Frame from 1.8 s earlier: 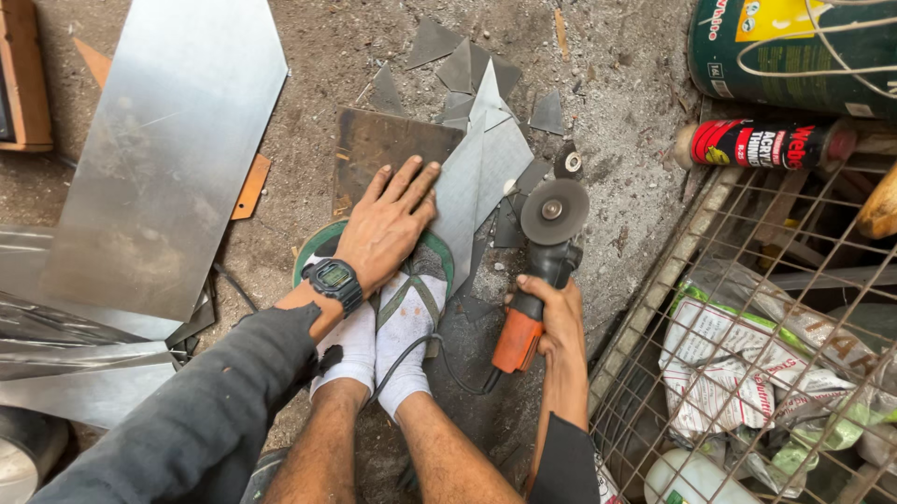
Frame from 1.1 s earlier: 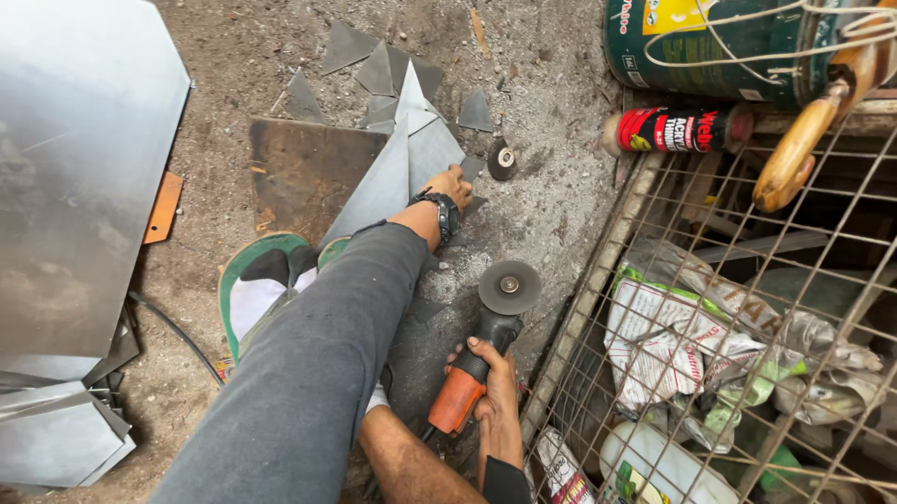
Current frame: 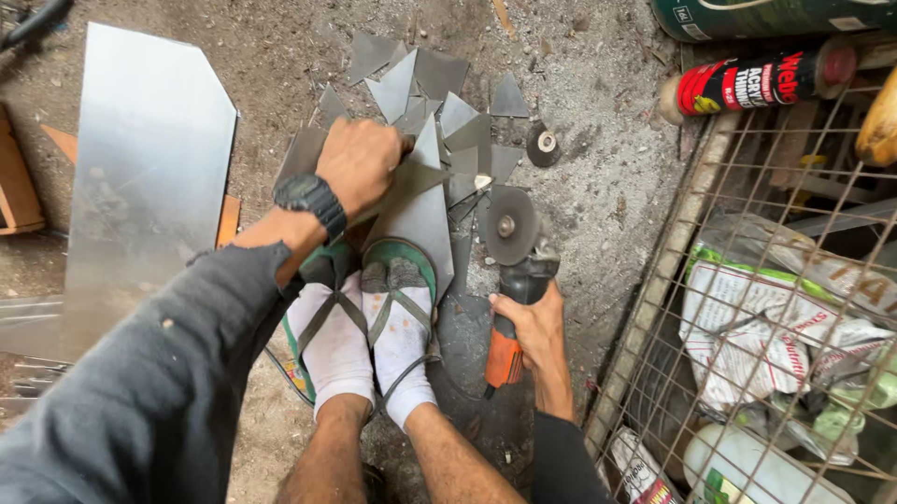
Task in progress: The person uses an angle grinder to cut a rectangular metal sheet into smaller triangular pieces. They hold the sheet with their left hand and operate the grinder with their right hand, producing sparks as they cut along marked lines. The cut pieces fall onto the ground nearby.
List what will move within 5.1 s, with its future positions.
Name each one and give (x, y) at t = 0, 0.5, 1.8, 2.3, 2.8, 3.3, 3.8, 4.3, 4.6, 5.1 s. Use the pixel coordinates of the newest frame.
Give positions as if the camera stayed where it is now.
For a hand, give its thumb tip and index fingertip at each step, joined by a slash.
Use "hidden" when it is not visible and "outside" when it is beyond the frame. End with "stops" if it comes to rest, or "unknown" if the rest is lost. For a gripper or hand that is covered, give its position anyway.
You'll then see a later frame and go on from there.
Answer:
orange and black angle grinder: (516, 291) (493, 264) (485, 254) (485, 254) (482, 258) (537, 314) (501, 299) (499, 314) (508, 315) (527, 313)
pointed sheet metal piece: (376, 179) (343, 196) (336, 196) (333, 194) (335, 193) (275, 274) (116, 479) (89, 453) stops
long triangular sheet metal piece: (422, 217) (422, 217) (422, 217) (422, 217) (422, 217) (422, 217) (422, 217) (422, 217) (416, 199) (476, 218)
left hand: (385, 157)/(388, 164) (382, 175)/(385, 183) (383, 173)/(387, 182) (384, 169)/(388, 180) (386, 174)/(391, 183) (261, 244)/(261, 226) (61, 486)/(48, 477) (314, 255)/(309, 236) (403, 220)/(386, 196) (456, 213)/(458, 201)
right hand: (495, 298)/(513, 276) (469, 278)/(491, 247) (460, 269)/(482, 243) (461, 276)/(483, 246) (459, 279)/(476, 248) (519, 314)/(522, 304) (486, 306)/(485, 302) (486, 318)/(487, 310) (493, 317)/(493, 311) (515, 313)/(511, 310)

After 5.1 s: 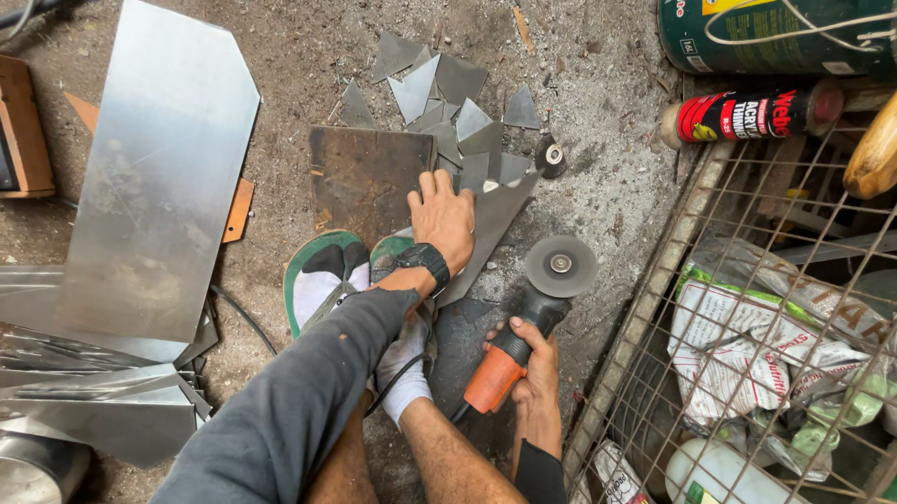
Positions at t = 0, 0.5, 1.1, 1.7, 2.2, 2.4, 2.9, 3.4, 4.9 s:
orange and black angle grinder: (527, 322) (531, 310) (491, 263) (487, 262) (485, 263) (483, 261) (497, 274) (507, 295) (496, 299)
long triangular sheet metal piece: (484, 224) (395, 182) (362, 199) (358, 197) (357, 196) (356, 195) (368, 144) (396, 171) (399, 182)
left hand: (464, 218)/(467, 206) (409, 135)/(405, 143) (366, 165)/(370, 165) (365, 165)/(366, 164) (354, 163)/(366, 163) (354, 163)/(365, 164) (360, 106)/(358, 102) (364, 194)/(365, 188) (382, 234)/(396, 220)
right hand: (515, 321)/(511, 318) (511, 316)/(526, 300) (465, 282)/(488, 254) (459, 278)/(485, 254) (458, 283)/(482, 257) (458, 282)/(481, 257) (475, 291)/(490, 270) (487, 301)/(502, 285) (472, 317)/(494, 289)

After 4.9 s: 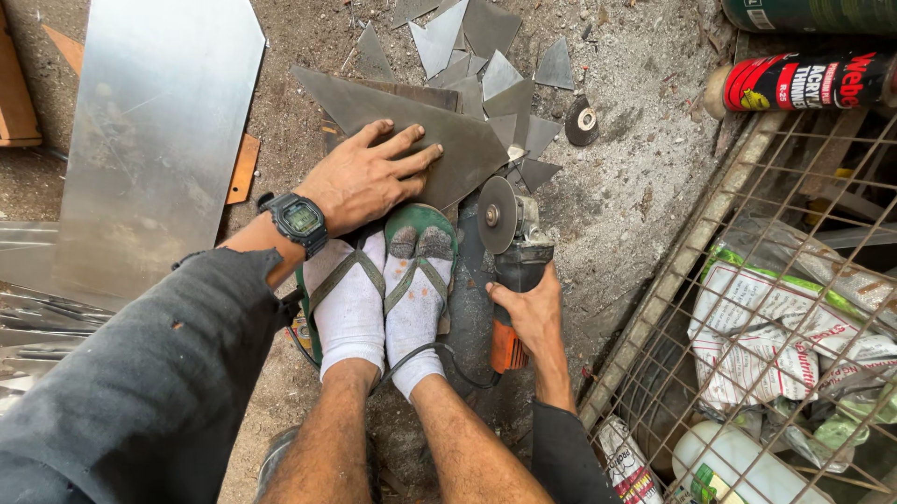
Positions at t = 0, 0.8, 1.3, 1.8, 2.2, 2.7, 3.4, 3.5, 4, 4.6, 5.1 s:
orange and black angle grinder: (517, 270) (520, 258) (522, 254) (523, 244) (524, 237) (525, 228) (525, 216) (526, 214) (527, 203) (529, 189) (529, 182)
long triangular sheet metal piece: (425, 137) (419, 136) (414, 132) (413, 132) (410, 132) stops
right hand: (491, 287)/(515, 260) (492, 280)/(522, 248) (493, 277)/(521, 244) (496, 268)/(524, 237) (498, 264)/(522, 234) (498, 254)/(523, 222) (500, 244)/(523, 211) (499, 239)/(524, 205) (501, 231)/(526, 200) (500, 218)/(527, 188) (502, 212)/(527, 181)

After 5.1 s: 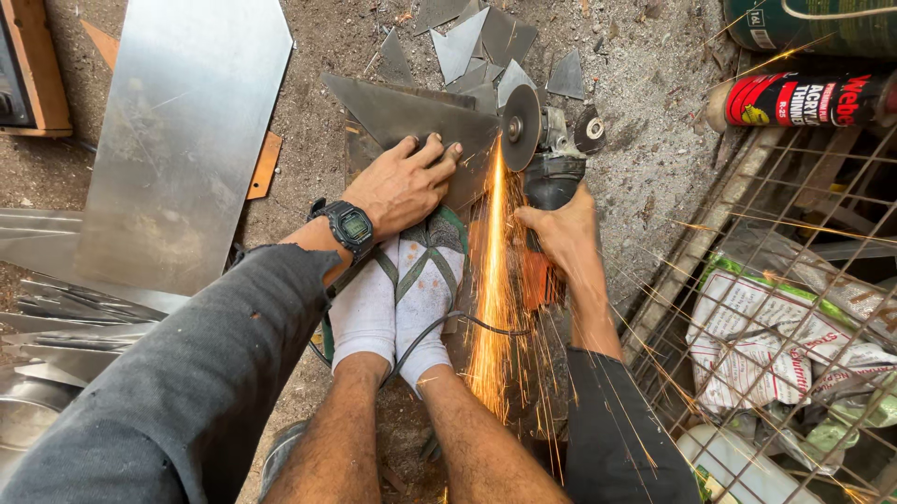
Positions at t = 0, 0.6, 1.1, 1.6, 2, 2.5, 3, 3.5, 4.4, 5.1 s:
orange and black angle grinder: (548, 188) (548, 187) (541, 226) (537, 252) (537, 246) (537, 239) (538, 229) (539, 222) (537, 217) (541, 202)
right hand: (520, 215)/(546, 186) (520, 212)/(545, 182) (518, 252)/(539, 225) (514, 274)/(534, 247) (514, 271)/(533, 247) (511, 265)/(531, 239) (515, 256)/(532, 230) (512, 249)/(532, 224) (512, 244)/(532, 221) (517, 230)/(534, 204)

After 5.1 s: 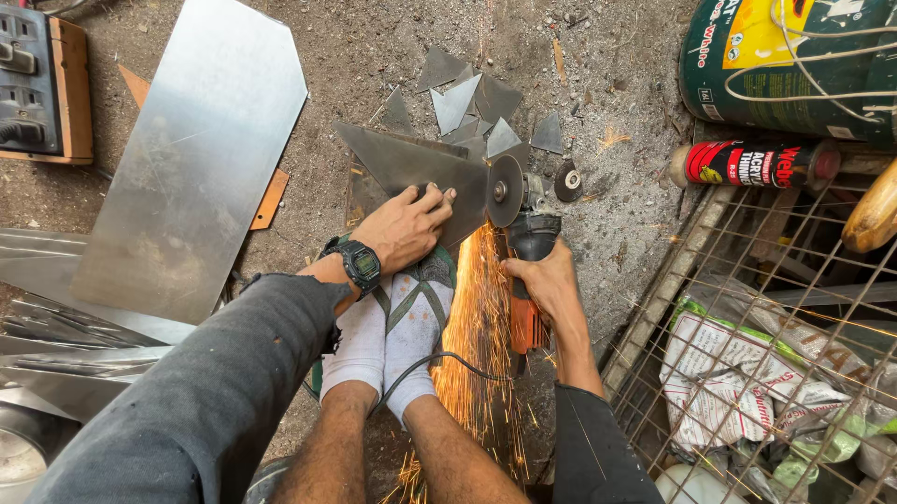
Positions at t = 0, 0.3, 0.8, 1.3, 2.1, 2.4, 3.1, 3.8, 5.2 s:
orange and black angle grinder: (528, 241) (527, 242) (535, 297) (532, 313) (529, 323) (536, 320) (532, 315) (520, 312) (519, 304)
long triangular sheet metal piece: (430, 178) (432, 179) (437, 189) (440, 213) (455, 214) (466, 217) (457, 204) (445, 201) (439, 200)
left hand: (423, 237)/(424, 218) (424, 236)/(426, 215) (366, 159)/(377, 134) (336, 239)/(350, 230) (430, 216)/(439, 184) (456, 208)/(471, 180) (435, 232)/(454, 203) (434, 258)/(445, 232) (434, 260)/(437, 231)
right hand: (506, 266)/(522, 243) (506, 265)/(520, 243) (514, 309)/(526, 290) (510, 326)/(523, 309) (508, 336)/(523, 316) (514, 333)/(532, 310) (509, 334)/(527, 310) (498, 331)/(523, 302) (498, 324)/(520, 295)

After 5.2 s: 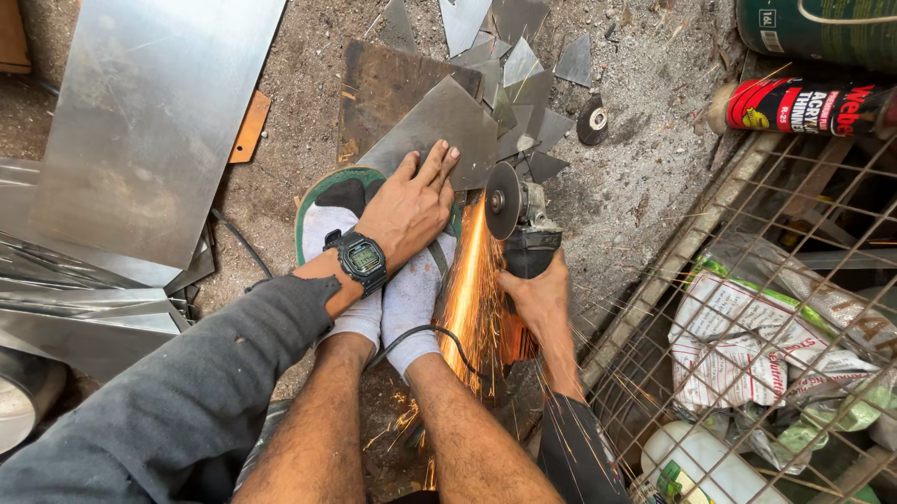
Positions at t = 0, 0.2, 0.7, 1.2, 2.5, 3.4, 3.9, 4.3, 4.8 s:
orange and black angle grinder: (526, 256) (527, 252) (529, 246) (529, 239) (534, 218) (537, 207) (538, 202) (537, 208) (528, 253)
right hand: (501, 277)/(527, 246) (500, 275)/(526, 244) (502, 269)/(527, 243) (501, 258)/(527, 230) (508, 246)/(531, 218) (510, 233)/(533, 206) (510, 230)/(535, 202) (509, 232)/(530, 206) (499, 274)/(522, 250)

